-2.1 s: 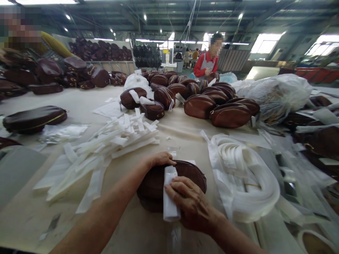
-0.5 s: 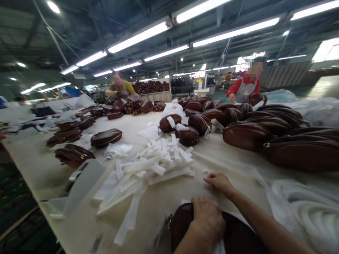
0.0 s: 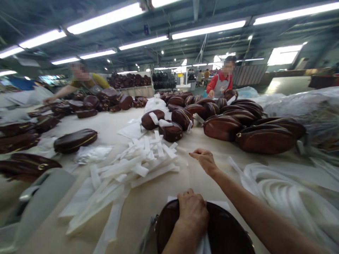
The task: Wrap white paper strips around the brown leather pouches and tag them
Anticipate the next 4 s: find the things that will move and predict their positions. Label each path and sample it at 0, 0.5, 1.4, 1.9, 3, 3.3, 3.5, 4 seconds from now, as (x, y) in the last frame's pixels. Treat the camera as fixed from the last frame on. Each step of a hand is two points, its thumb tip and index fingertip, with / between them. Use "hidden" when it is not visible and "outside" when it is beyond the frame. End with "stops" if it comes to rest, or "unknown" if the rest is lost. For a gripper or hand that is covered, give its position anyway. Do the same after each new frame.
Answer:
folded white wrapped bundle: (202, 241) (199, 253) (193, 247) hidden outside outside outside (207, 252)
long white paper strip: hidden (198, 194) (203, 193) (203, 229) (209, 231) (207, 223) (207, 221) (205, 217)
left hand: (203, 201)/(201, 203) (199, 198)/(199, 195) (182, 191)/(185, 184) unknown
right hand: (190, 152)/(193, 157) (197, 191)/(199, 194) (194, 170)/(195, 173) (199, 243)/(197, 248) outside outside outside outside

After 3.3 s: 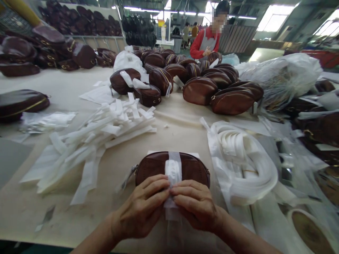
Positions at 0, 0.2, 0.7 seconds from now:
left hand: (161, 203)/(174, 195) (171, 214)/(171, 193) (167, 198)/(175, 191)

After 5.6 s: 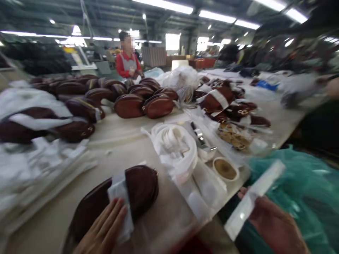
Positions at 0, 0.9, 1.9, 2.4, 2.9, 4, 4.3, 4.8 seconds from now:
brown leather pouch: (114, 205) (117, 203) (119, 195) stops
folded white wrapped bundle: (120, 208) (117, 216) (116, 209) (117, 208) (117, 206) (116, 209) (118, 205) (116, 207)
long white paper strip: (119, 182) (116, 183) (112, 183) (112, 183) (112, 183) (111, 185) (113, 183) (107, 185)
white paper strip: (255, 199) hidden (116, 228) stops
left hand: (114, 231)/(127, 214) (107, 237)/(121, 210) (109, 233)/(122, 212) (105, 242)/(119, 223) (118, 225)/(120, 216) (116, 227)/(123, 216) (117, 224)/(125, 212) (115, 229)/(122, 217)

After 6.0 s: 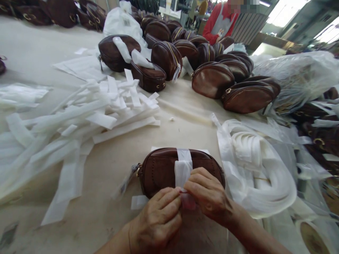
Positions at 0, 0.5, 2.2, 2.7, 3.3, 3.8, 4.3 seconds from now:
folded white wrapped bundle: (183, 180) (186, 179) hidden hidden (192, 193) (183, 187) (187, 188)
piece of clear tape: hidden hidden (338, 193) (329, 228) (239, 219) (184, 180) (188, 172)
left hand: (177, 219)/(185, 216) (181, 219)/(193, 209) unknown
right hand: (189, 188)/(186, 197) (183, 182)/(187, 193) outside (338, 230)/(326, 239) (250, 245)/outside (190, 177)/(188, 180) (186, 160)/(191, 155)

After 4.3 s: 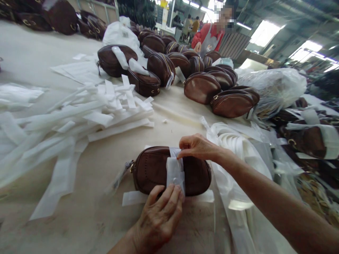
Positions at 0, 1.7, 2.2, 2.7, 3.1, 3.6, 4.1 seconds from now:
brown card tag with string: hidden (322, 198) outside outside (296, 217) (273, 209) (234, 230)
right hand: (177, 157)/(182, 153) (320, 202)/(321, 204) outside outside (314, 237)/(300, 224) (275, 218)/(263, 209) (245, 223)/(239, 196)

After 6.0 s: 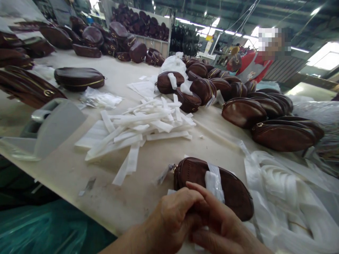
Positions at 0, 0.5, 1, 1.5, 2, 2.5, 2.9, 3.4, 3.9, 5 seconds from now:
brown leather pouch: (213, 188) (213, 190) (215, 190) (213, 190) (211, 189) (209, 189) (210, 191) (204, 189) stops
brown card tag with string: (212, 207) (205, 187) (200, 177) (199, 174) (200, 173) (202, 168) hidden hidden hidden hidden
left hand: (197, 217)/(207, 215) (169, 175)/(175, 175) (173, 173)/(179, 168) (172, 170)/(175, 162) (171, 172)/(175, 169) (170, 176)/(170, 171) (170, 174)/(172, 173) (162, 167)/(161, 168) (159, 160)/(158, 161) (169, 166)/(172, 162)
right hand: (193, 231)/(184, 188) (192, 163)/(191, 168) (183, 157)/(181, 160) (180, 155)/(178, 158) (178, 159)/(175, 163) (177, 163)/(172, 168) (176, 164)/(171, 169) (173, 164)/(168, 166) (172, 164)/(171, 169) (173, 162)/(172, 166)

